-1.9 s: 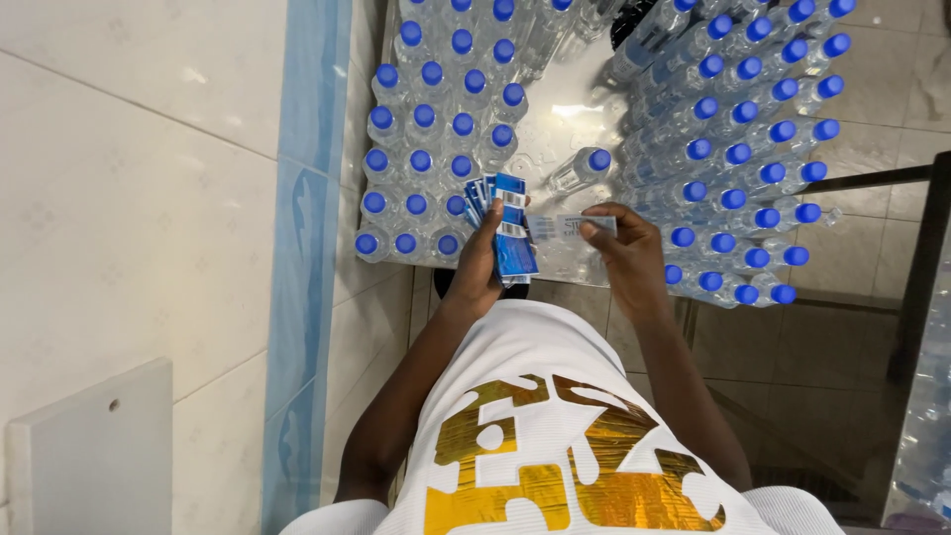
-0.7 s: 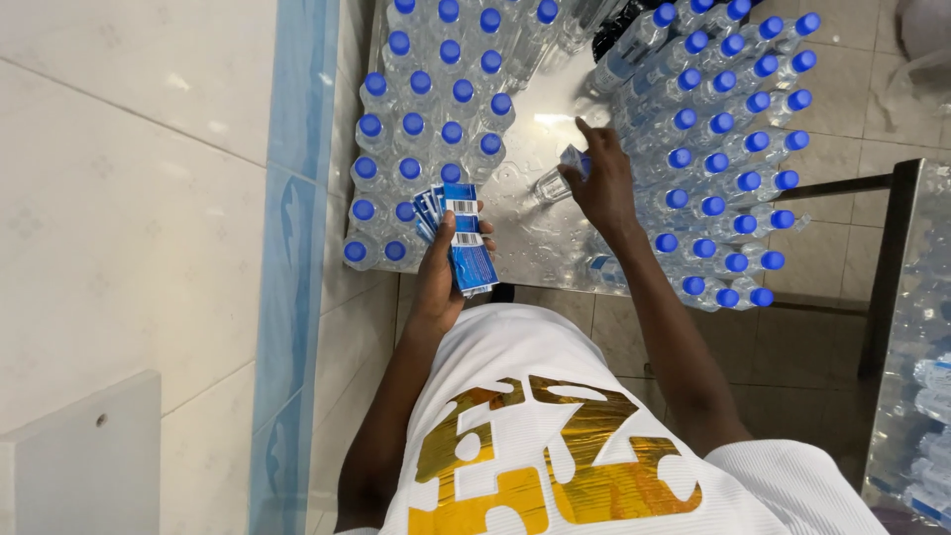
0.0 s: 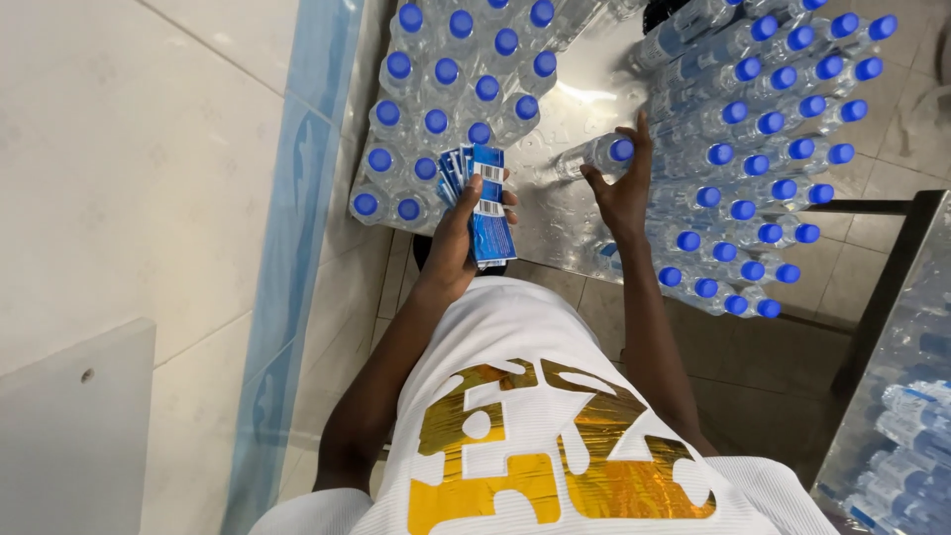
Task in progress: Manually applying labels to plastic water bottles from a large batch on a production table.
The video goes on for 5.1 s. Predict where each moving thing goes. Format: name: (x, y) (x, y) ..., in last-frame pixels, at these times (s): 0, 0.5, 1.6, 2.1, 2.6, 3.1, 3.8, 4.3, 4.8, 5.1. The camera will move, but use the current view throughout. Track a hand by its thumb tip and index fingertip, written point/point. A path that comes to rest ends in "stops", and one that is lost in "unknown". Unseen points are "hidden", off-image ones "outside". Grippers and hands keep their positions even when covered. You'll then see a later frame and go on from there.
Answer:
stack of blue and white labels: (484, 204) (480, 200) (487, 200) (491, 232) (433, 231) (377, 231) (523, 213) (528, 166) (529, 179) (511, 176)
clear water bottle with blue cap: (594, 158) (593, 157) (590, 156) (662, 72) (674, 59) hidden hidden hidden hidden hidden
clear water bottle with blue cap: hidden hidden hidden hidden hidden (511, 90) (566, 157) stops
blue and white sleeve label: (597, 156) (585, 159) (583, 161) (650, 87) hidden hidden hidden hidden hidden hidden
blue and white sleeve label: hidden hidden hidden hidden hidden hidden hidden (541, 178) (603, 205) (622, 184)
left hand: (476, 178)/(505, 175) (471, 178)/(500, 172) (482, 171)/(511, 169) (481, 205)/(529, 199) (424, 241)/(480, 240) (344, 204)/(393, 187) (522, 183)/(562, 193) (527, 146)/(549, 147) (529, 152)/(549, 152) (510, 153)/(532, 150)
right hand: (582, 165)/(625, 120) (567, 171)/(634, 133) (597, 167)/(595, 132) (669, 45)/(676, 29) (652, 48)/(668, 25) (542, 98)/(554, 68) (573, 153)/(585, 134) (542, 235)/(552, 205) (619, 208)/(638, 193) (615, 178)/(635, 169)

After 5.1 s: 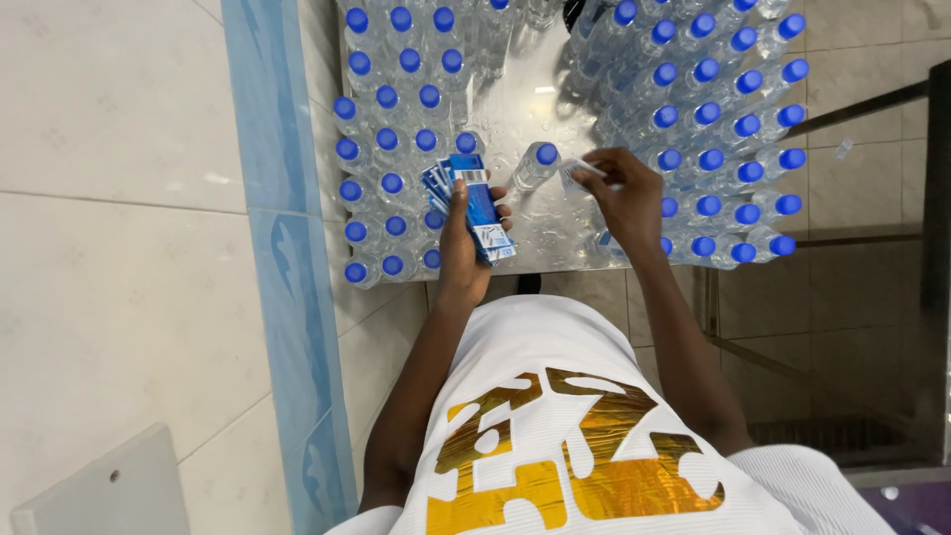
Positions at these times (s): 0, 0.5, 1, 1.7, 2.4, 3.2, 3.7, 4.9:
stack of blue and white labels: (473, 204) (458, 219) (479, 214) (473, 213) (516, 274) (420, 277) (427, 267) (430, 272)
blue and white sleeve label: (580, 175) (578, 143) (547, 148) (556, 153) (565, 157) (539, 160) (547, 154) (532, 169)
left hand: (460, 185)/(487, 175) (437, 197)/(477, 198) (468, 196)/(493, 186) (464, 195)/(485, 185) (544, 281)/(602, 311) (403, 264)/(451, 254) (414, 256)/(456, 234) (413, 261)/(456, 236)
right hand: (570, 172)/(586, 157) (569, 144)/(570, 120) (542, 143)/(548, 129) (529, 139)/(540, 140) (550, 135)/(568, 138) (531, 156)/(537, 147) (542, 142)/(539, 138) (521, 185)/(559, 122)

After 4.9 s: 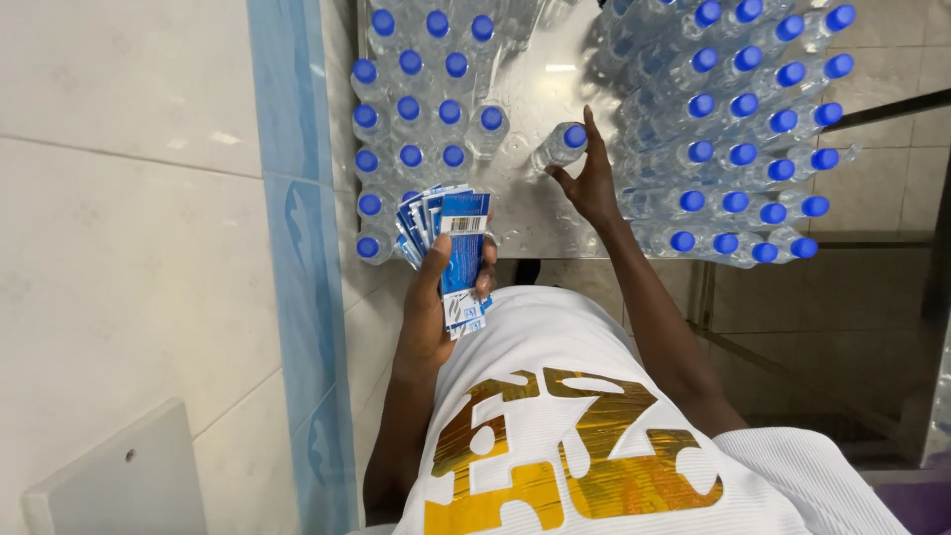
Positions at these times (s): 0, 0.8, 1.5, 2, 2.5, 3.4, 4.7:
stack of blue and white labels: (456, 253) (443, 251) (457, 232) (448, 248) (437, 244) (457, 186) (553, 228)
clear water bottle with blue cap: (556, 150) (563, 147) (554, 147) (580, 104) (617, 73) stops
clear water bottle with blue cap: (486, 135) (486, 135) (486, 135) (486, 135) (486, 135) (488, 143) (566, 161)
blue and white sleeve label: (559, 149) (557, 153) (567, 133) (574, 117) hidden hidden hidden
left hand: (441, 240)/(484, 216) (429, 233)/(478, 238) (452, 214)/(481, 200) (442, 233)/(475, 210) (429, 227)/(463, 212) (460, 202)/(484, 225) (557, 208)/(587, 229)
right hand: (544, 165)/(592, 100) (537, 171)/(558, 137) (542, 164)/(561, 102) (591, 106)/(590, 76) (624, 55)/(626, 23) (476, 126)/(481, 97) (597, 207)/(601, 191)

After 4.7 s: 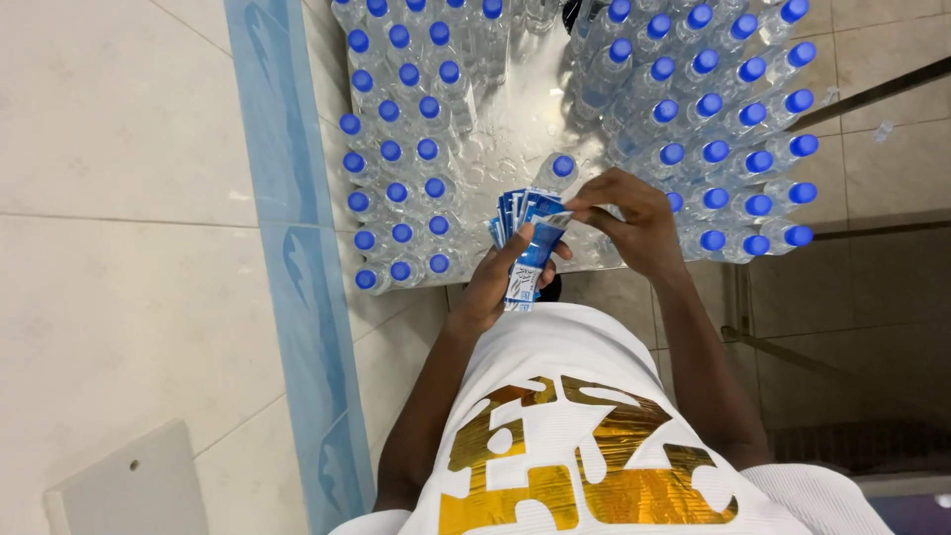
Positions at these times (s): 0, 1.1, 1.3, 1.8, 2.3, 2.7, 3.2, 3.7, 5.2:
stack of blue and white labels: (529, 242) (482, 220) (506, 216) (451, 215) (420, 233) (419, 232) (428, 227) (423, 228) (414, 253)
blue and white sleeve label: (541, 238) (522, 215) (545, 215) (639, 168) (612, 127) (568, 158) (562, 168) (565, 177) (550, 182)
left hand: (528, 223)/(564, 240) (509, 214)/(501, 204) (532, 221)/(520, 185) (469, 209)/(462, 183) (432, 216)/(441, 212) (433, 226)/(428, 208) (446, 219)/(442, 205) (439, 227)/(441, 223) (432, 246)/(438, 240)
right hand: (571, 218)/(572, 202) (580, 220)/(567, 196) (560, 229)/(569, 204) (651, 184)/(665, 170) (624, 135)/(633, 111) (581, 162)/(579, 142) (578, 177)/(566, 171) (564, 184)/(573, 156) (535, 196)/(564, 154)

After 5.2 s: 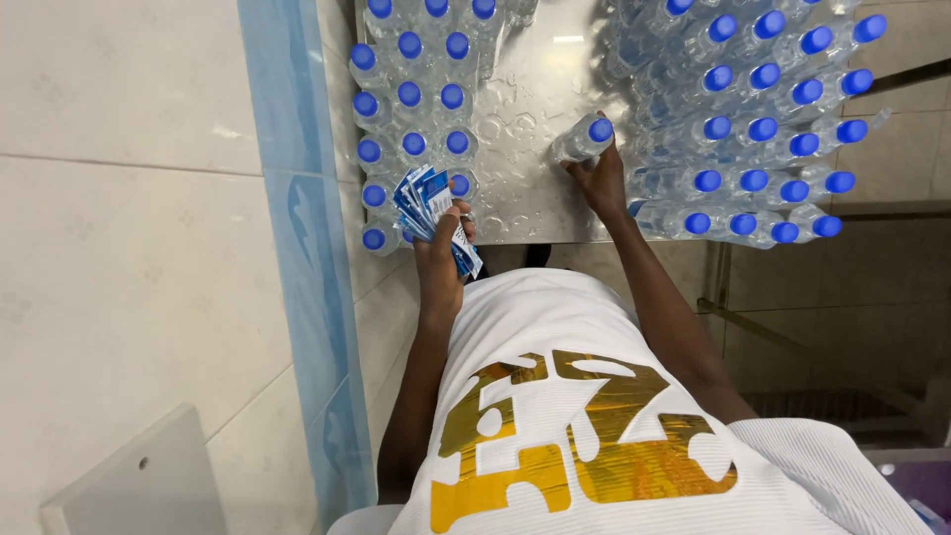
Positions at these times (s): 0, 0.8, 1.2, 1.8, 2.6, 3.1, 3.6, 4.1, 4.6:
stack of blue and white labels: (437, 217) (428, 219) (444, 212) (450, 213) (483, 207) (442, 265) (453, 262) (468, 213) (423, 242)
clear water bottle with blue cap: (581, 143) (580, 146) (606, 110) (633, 99) (643, 89) stops
left hand: (457, 210)/(464, 205) (448, 205)/(454, 201) (462, 199)/(475, 198) (469, 203)/(477, 198) (501, 203)/(493, 176) (455, 255)/(438, 236) (466, 244)/(453, 223) (485, 216)/(476, 187) (443, 230)/(434, 203)
right hand: (558, 160)/(594, 115) (564, 159)/(607, 108) (597, 114)/(615, 66) (626, 82)/(661, 46) outside/(943, 76) outside unknown

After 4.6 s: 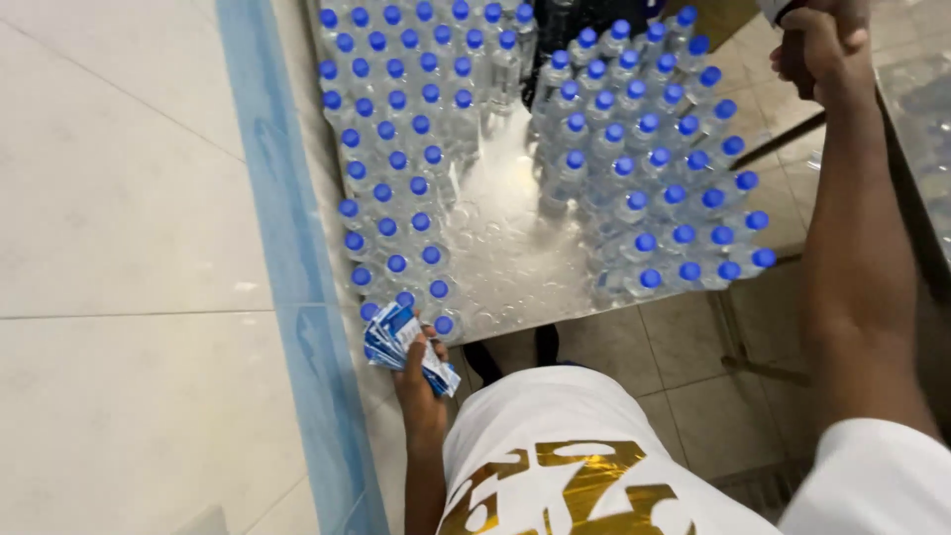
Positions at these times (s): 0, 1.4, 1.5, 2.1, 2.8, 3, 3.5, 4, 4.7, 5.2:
stack of blue and white labels: (409, 346) (434, 341) (443, 339) (502, 299) (470, 312) (462, 318) (461, 320) (452, 320) (449, 331) (451, 330)
clear water bottle with blue cap: hidden (467, 202) (483, 212) (512, 231) (512, 231) (512, 231) (518, 227) (512, 233) (521, 232) (513, 232)
blue and white sleeve label: hidden hidden hidden (511, 308) (534, 217) (520, 220) (518, 225) (515, 231) stops
left hand: (423, 332)/(414, 312) (421, 334)/(459, 311) (427, 326)/(468, 306) (502, 282)/(535, 288) (475, 295)/(498, 299) (465, 302)/(489, 303) (466, 303)/(492, 311) (458, 307)/(486, 314) (455, 318)/(484, 323) (460, 321)/(471, 316)
right hand: (794, 12)/(793, 35) (472, 216)/(466, 173) (486, 228)/(482, 187) (516, 299)/(517, 267) (536, 219)/(538, 203) (527, 209)/(524, 199) (515, 244)/(529, 212) (514, 250)/(526, 205) (511, 258)/(523, 228) (505, 255)/(528, 201)

